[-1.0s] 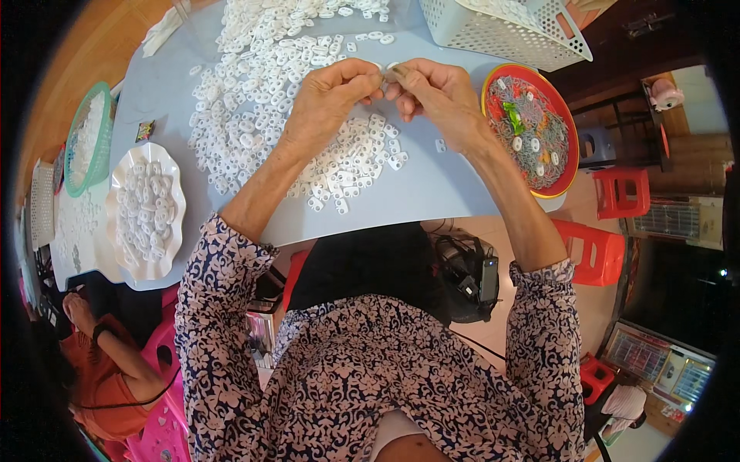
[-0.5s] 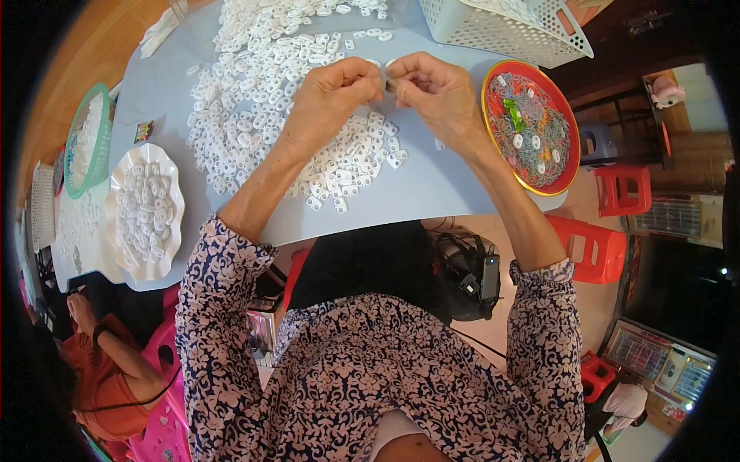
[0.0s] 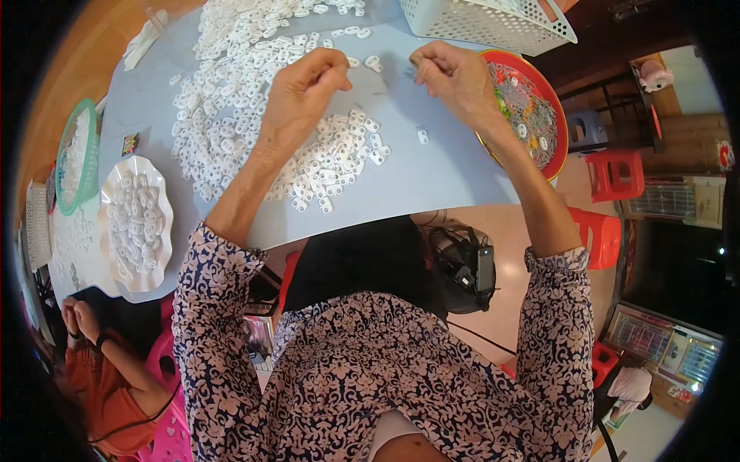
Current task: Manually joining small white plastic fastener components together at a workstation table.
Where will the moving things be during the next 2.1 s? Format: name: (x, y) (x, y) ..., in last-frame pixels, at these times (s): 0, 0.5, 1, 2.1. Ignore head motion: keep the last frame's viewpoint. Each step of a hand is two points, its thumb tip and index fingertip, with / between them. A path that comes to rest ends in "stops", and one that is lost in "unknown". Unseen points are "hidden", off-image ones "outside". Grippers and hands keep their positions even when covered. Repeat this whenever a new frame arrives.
small bunch of metal wire clips: (413, 73) (401, 72) (396, 71) (365, 80)
left hand: (343, 71)/(348, 73) (343, 74)/(348, 80) (349, 82)/(354, 86) (354, 76)/(364, 83)
right hand: (421, 66)/(417, 67) (415, 70)/(415, 67) (402, 78)/(403, 74) (376, 83)/(372, 84)

